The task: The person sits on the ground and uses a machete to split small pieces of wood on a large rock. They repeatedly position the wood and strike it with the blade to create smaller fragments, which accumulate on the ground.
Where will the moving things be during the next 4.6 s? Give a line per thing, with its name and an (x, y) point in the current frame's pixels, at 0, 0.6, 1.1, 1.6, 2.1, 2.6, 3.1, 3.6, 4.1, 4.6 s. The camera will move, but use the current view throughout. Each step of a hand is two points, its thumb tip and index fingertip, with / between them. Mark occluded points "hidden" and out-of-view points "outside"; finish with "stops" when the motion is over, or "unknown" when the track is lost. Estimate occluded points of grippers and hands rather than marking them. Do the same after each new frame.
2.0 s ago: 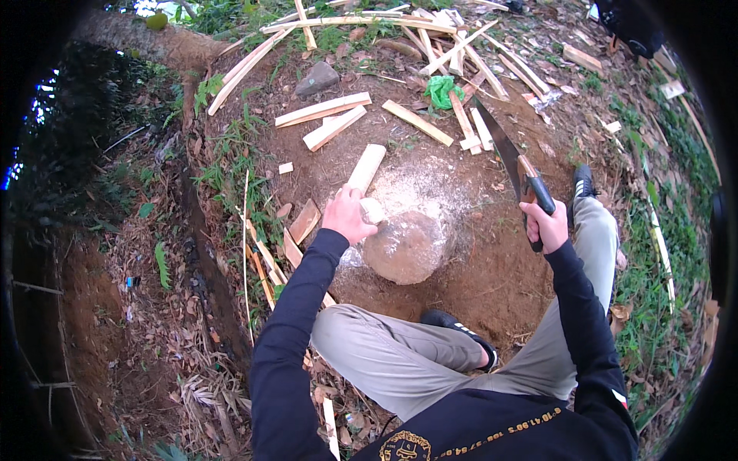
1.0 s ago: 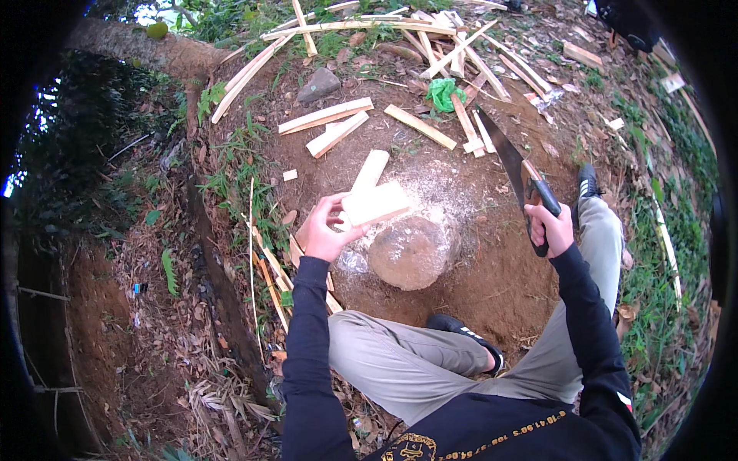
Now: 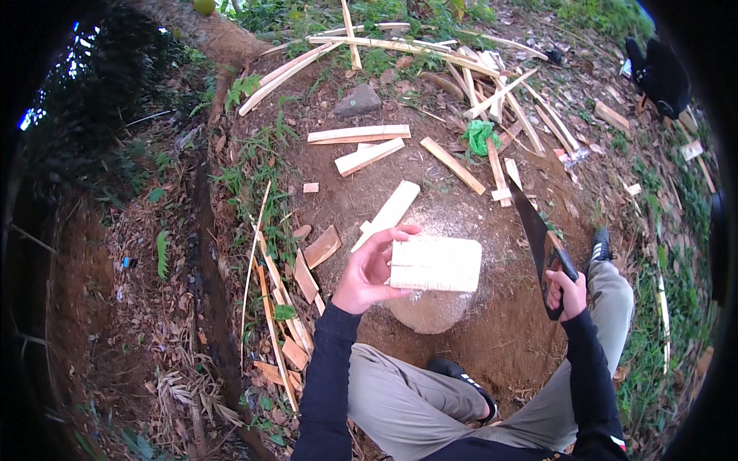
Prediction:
hand saw with black and wood handle: (543, 242) (538, 243) (536, 241) (537, 242) (536, 242) (538, 239) (538, 241) (537, 241) (542, 240) (512, 250)
pale wooden block with a split: (436, 264) (400, 305) (384, 322) (400, 264) (394, 282) (405, 323) (382, 266) (357, 262) (410, 256) (424, 261)
left hand: (411, 296)/(408, 236) (333, 296)/(399, 241) (321, 304)/(397, 259) (353, 228)/(417, 217) (342, 299)/(426, 237) (354, 365)/(449, 298) (325, 265)/(403, 217) (296, 249)/(353, 204) (399, 231)/(410, 230) (417, 257)/(395, 243)
right hand: (552, 272)/(562, 286) (551, 265)/(560, 278) (552, 266)/(559, 279) (551, 264)/(559, 277) (552, 265)/(561, 278) (554, 266)/(563, 280) (554, 267)/(562, 278) (554, 266)/(561, 279) (546, 287)/(556, 299) (510, 344)/(522, 355)

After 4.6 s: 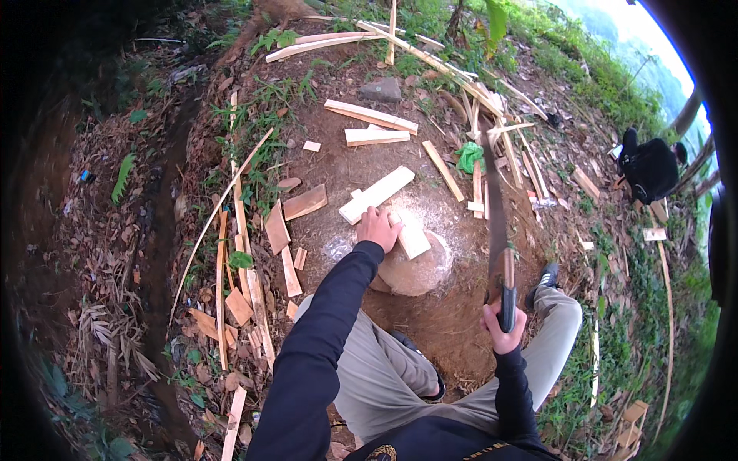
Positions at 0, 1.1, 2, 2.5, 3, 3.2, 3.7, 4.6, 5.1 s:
hand saw with black and wood handle: (500, 230) (432, 257) (429, 260) (434, 262) (441, 260) (448, 276) (435, 239) (430, 244) (440, 277)
left hand: (405, 228)/(386, 213) (391, 222)/(393, 227) (390, 223)/(392, 235) (387, 226)/(386, 229) (387, 227)/(382, 224) (388, 225)/(383, 222) (390, 225)/(385, 223) (388, 225)/(384, 225) (387, 231)/(383, 230)
right hand: (486, 309)/(494, 321) (457, 328)/(467, 333) (454, 329)/(461, 334) (464, 329)/(471, 333) (475, 329)/(482, 333) (479, 340)/(485, 343) (466, 308)/(477, 312) (459, 316)/(471, 317) (459, 348)/(483, 355)

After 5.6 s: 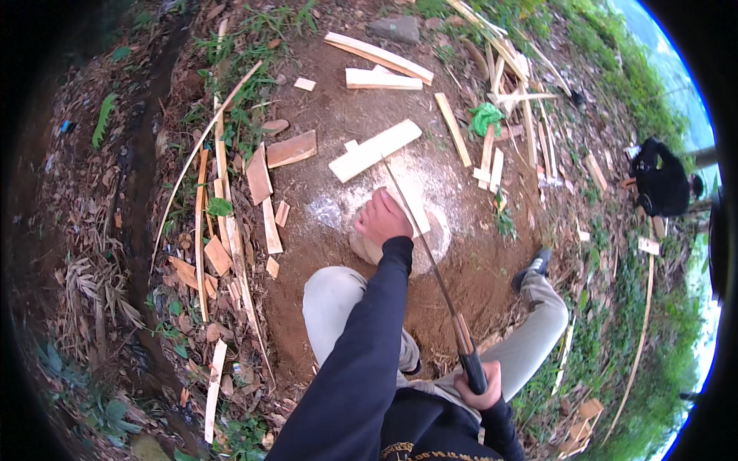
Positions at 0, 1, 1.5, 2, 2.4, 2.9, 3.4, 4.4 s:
hand saw with black and wood handle: (442, 285) (432, 233) (424, 215) (440, 267) (438, 267) (443, 289) (445, 288) (436, 269)
right hand: (453, 369)/(468, 375) (449, 309)/(465, 316) (446, 304)/(463, 309) (462, 361)/(477, 364) (456, 354)/(467, 351) (457, 371)/(466, 368) (458, 378)/(470, 379) (453, 363)/(464, 369)

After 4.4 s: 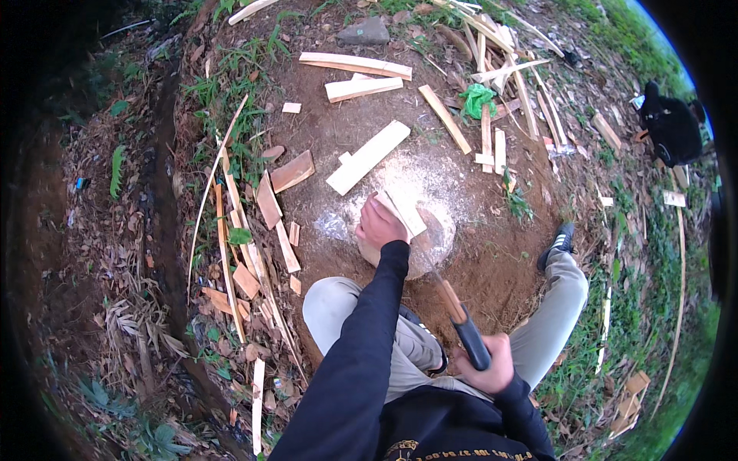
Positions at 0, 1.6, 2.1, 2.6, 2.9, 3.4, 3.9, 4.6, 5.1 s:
hand saw with black and wood handle: (431, 267) (407, 215) (431, 260) (438, 261) (430, 266) (436, 278) (419, 253) (441, 293) (439, 274)
right hand: (459, 360)/(472, 365) (444, 301)/(459, 302) (465, 351)/(479, 355) (474, 351)/(488, 355) (455, 353)/(468, 355) (457, 364)/(474, 364) (439, 330)/(456, 329) (456, 379)/(476, 386) (465, 364)/(482, 370)

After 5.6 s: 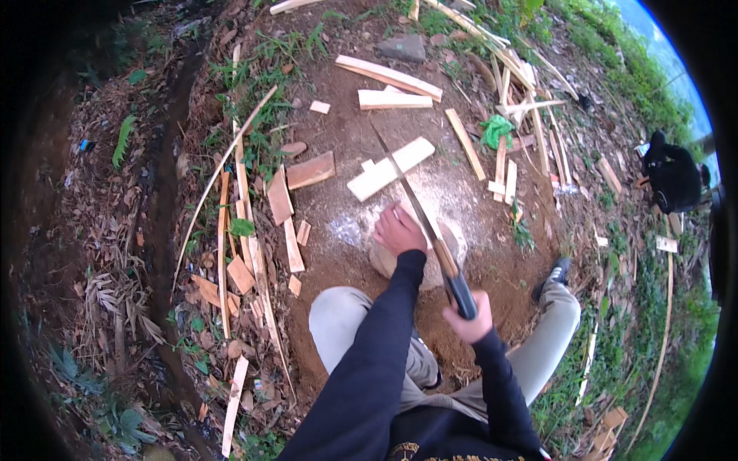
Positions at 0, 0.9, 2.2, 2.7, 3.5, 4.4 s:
hand saw with black and wood handle: (429, 229) (457, 302) (430, 231) (454, 290) (460, 297) (448, 268)
right hand: (449, 306)/(462, 317) (469, 373)/(482, 377) (447, 299)/(462, 309) (470, 384)/(483, 386) (477, 382)/(490, 386) (463, 352)/(478, 359)

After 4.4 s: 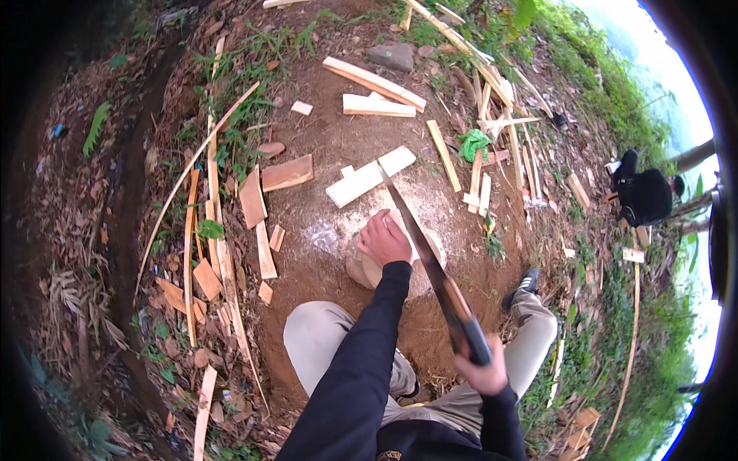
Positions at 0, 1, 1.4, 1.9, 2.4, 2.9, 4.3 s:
hand saw with black and wood handle: (438, 277) (426, 248) (423, 251) (443, 292) (445, 285) (417, 244) (437, 313)
right hand: (453, 359)/(469, 365) (438, 319)/(453, 326) (431, 325)/(448, 331) (461, 376)/(476, 382) (462, 368)/(477, 371) (419, 323)/(434, 321) (447, 402)/(455, 394)

